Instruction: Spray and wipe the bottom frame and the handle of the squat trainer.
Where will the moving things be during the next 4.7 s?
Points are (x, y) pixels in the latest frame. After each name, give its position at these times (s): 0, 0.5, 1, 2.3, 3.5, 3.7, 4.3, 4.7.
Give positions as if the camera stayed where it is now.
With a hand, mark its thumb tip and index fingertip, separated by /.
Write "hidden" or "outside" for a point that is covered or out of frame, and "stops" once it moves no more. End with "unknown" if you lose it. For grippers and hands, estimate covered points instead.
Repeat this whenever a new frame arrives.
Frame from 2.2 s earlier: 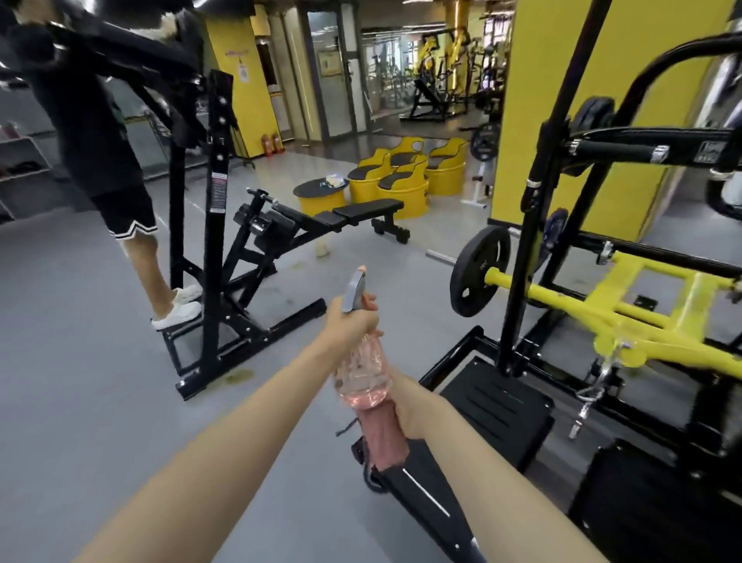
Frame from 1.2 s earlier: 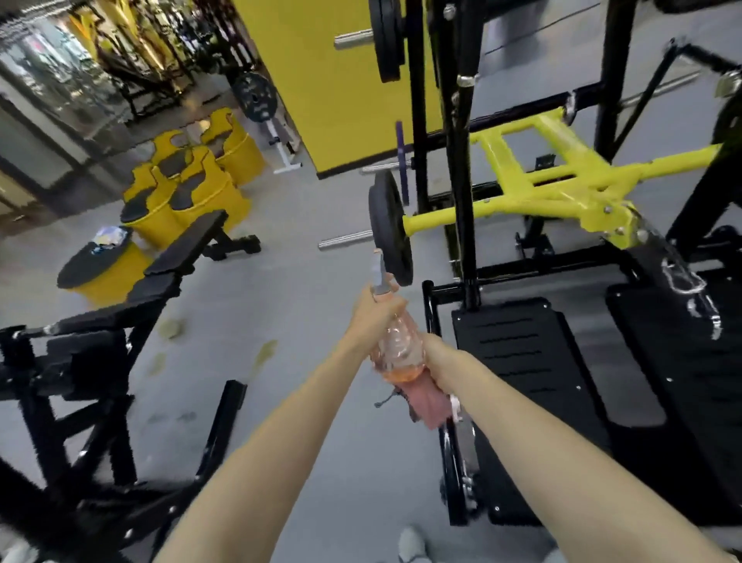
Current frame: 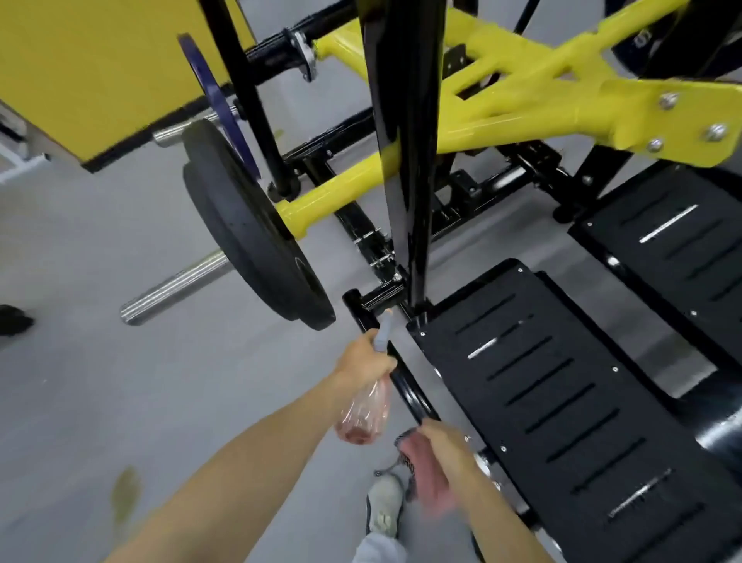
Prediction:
pink transparent spray bottle: (366, 403) (371, 368) (359, 367) outside outside outside (643, 556) (643, 556)
pink cleaning cloth: (425, 470) (377, 425) (368, 427) outside outside outside outside outside
left hand: (389, 369)/(390, 351) (384, 342)/(388, 331) (364, 336)/(366, 327) (451, 562)/(453, 546) outside outside outside outside
right hand: (419, 439)/(417, 448) (363, 383)/(376, 371) (368, 393)/(386, 380) outside outside outside outside outside

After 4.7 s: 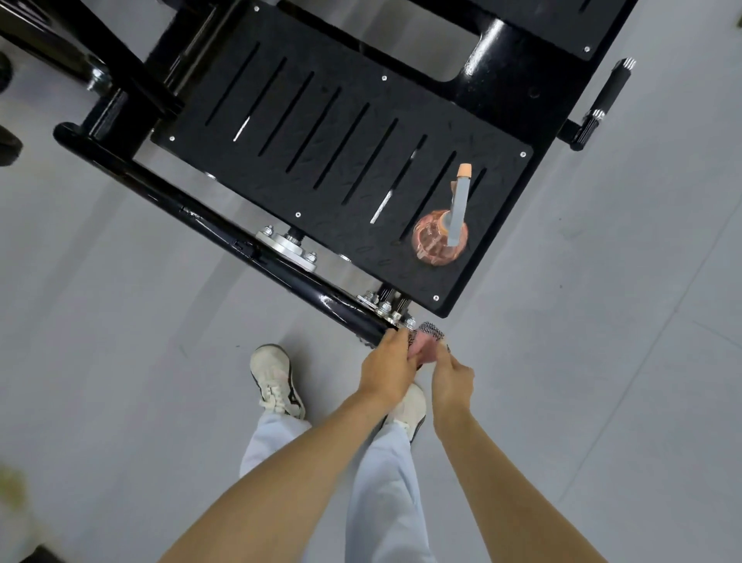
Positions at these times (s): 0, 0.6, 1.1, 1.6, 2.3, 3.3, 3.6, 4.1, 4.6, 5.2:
pink cleaning cloth: (423, 345) (348, 287) (329, 286) (330, 292) (243, 230) (93, 139) (85, 109) (111, 104) (117, 98) (109, 138)
left hand: (414, 353)/(410, 342) (332, 317)/(338, 282) (290, 322)/(317, 290) (305, 306)/(331, 276) (235, 235)/(245, 228) (83, 146)/(84, 132) (83, 133)/(75, 122) (103, 132)/(109, 101) (121, 124)/(141, 121) (94, 179)/(96, 139)
right hand: (441, 343)/(420, 355) (416, 374)/(434, 349) (386, 360)/(395, 318) (323, 329)/(356, 300) (239, 267)/(267, 232) (190, 220)/(189, 193) stops

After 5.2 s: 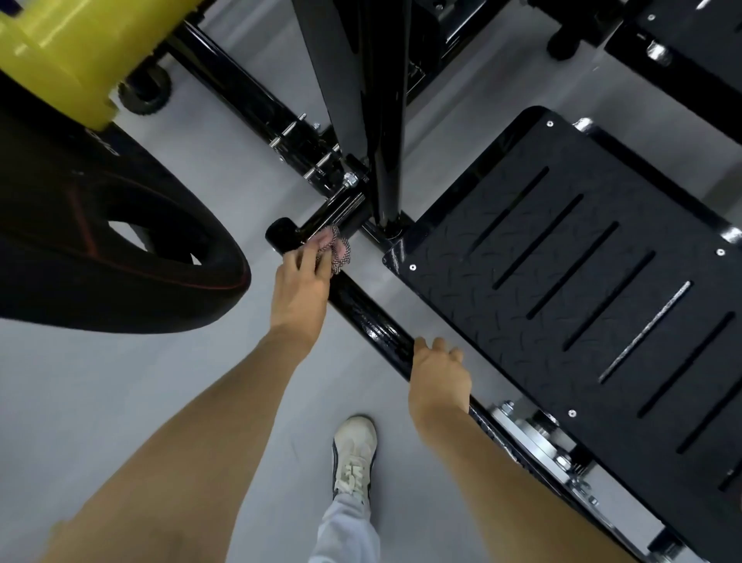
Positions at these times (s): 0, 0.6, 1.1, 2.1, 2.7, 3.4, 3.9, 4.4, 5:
pink cleaning cloth: (332, 247) (287, 229) (363, 350) (333, 253) (510, 448) (493, 489) (484, 457) (485, 446) outside
left hand: (303, 294)/(317, 247) (298, 274)/(262, 224) (357, 355)/(368, 343) (330, 279)/(328, 246) (460, 456)/(501, 427) (481, 477)/(502, 486) (459, 440)/(480, 447) (494, 483)/(476, 437) outside
right hand: (428, 384)/(425, 341) (426, 386)/(425, 336) (422, 380)/(425, 332) (507, 514)/(539, 460) (531, 507)/(579, 461) (547, 527)/(582, 481) outside/(631, 527) outside outside

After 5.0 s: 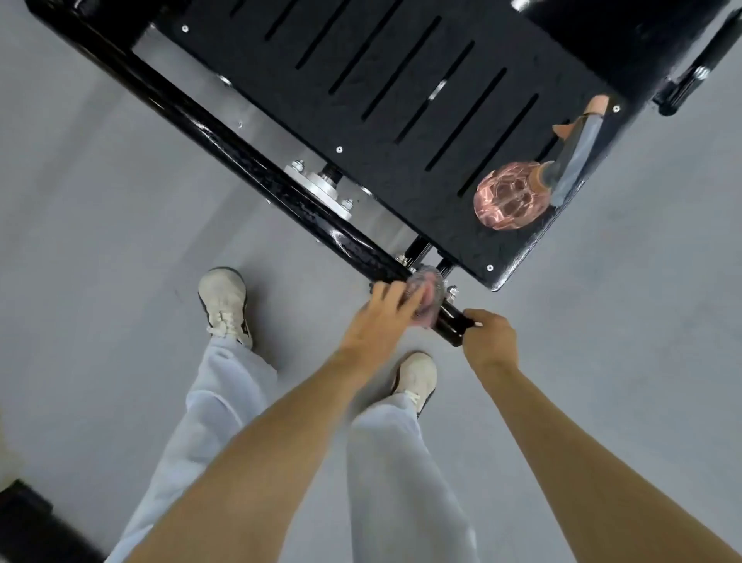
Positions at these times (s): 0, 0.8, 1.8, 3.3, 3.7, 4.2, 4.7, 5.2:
pink transparent spray bottle: (519, 192) (519, 192) (519, 192) (510, 187) (522, 184) (711, 73) outside outside
pink cleaning cloth: (424, 297) (449, 350) (463, 307) (616, 340) (683, 273) outside outside outside
left hand: (386, 338)/(415, 287) (438, 356)/(456, 346) (470, 349)/(463, 338) (601, 216)/(507, 184) (587, 143)/(561, 165) outside outside outside
right hand: (475, 339)/(457, 316) (497, 356)/(477, 323) (508, 391)/(495, 369) (627, 334)/(623, 324) (696, 266)/(672, 258) outside outside outside

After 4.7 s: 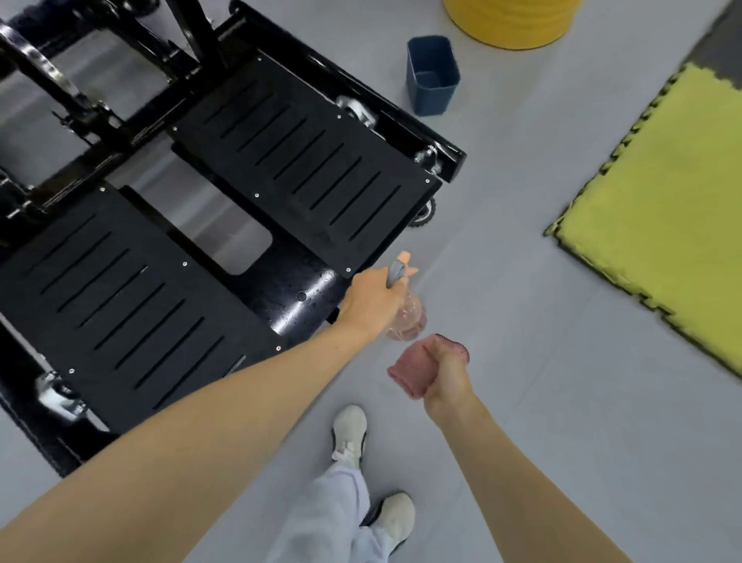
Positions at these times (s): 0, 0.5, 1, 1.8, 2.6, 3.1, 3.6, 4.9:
pink transparent spray bottle: (405, 309) (404, 245) (443, 309) (399, 362) (414, 347) (414, 335) (396, 357) (344, 402)
pink cleaning cloth: (420, 366) (413, 294) (463, 344) (419, 382) (443, 365) (435, 345) (423, 363) (392, 366)
left hand: (405, 271)/(416, 277) (391, 197)/(388, 225) (432, 271)/(439, 272) (403, 346)/(381, 328) (423, 336)/(413, 327) (419, 321)/(416, 320) (398, 342)/(397, 343) (337, 390)/(325, 390)
right hand: (428, 349)/(421, 360) (439, 254)/(412, 266) (447, 299)/(432, 321) (402, 356)/(395, 373) (416, 351)/(418, 361) (416, 316)/(409, 325) (398, 340)/(395, 353) (394, 364)/(381, 344)

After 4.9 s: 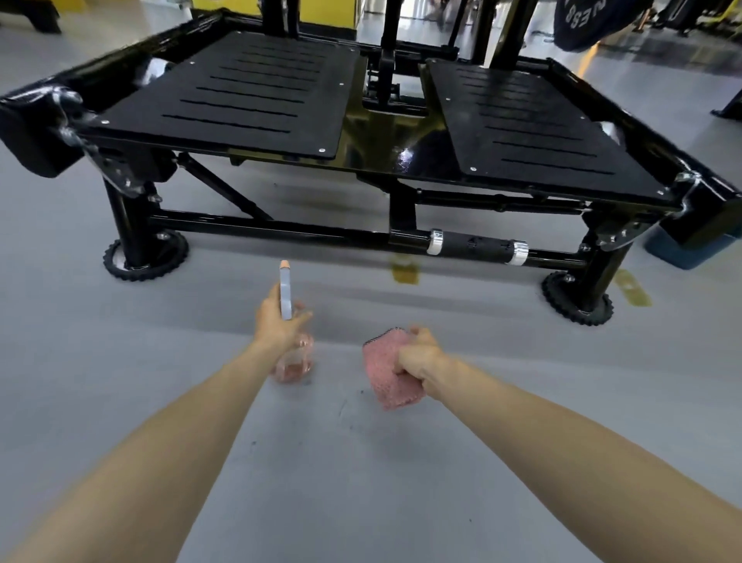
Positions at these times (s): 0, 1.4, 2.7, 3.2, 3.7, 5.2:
pink transparent spray bottle: (292, 348) (278, 337) stops
pink cleaning cloth: (391, 369) (444, 263) (544, 277) (516, 236) (470, 221) (451, 314)
left hand: (306, 313)/(297, 296) (436, 264)/(427, 229) (518, 267)/(515, 271) (507, 227)/(499, 226) (471, 211)/(451, 211) (450, 301)/(450, 291)
right hand: (397, 362)/(408, 332) (495, 295)/(490, 298) (564, 229)/(516, 251) (535, 246)/(512, 248) (510, 247)/(517, 249) (516, 245)/(505, 250)

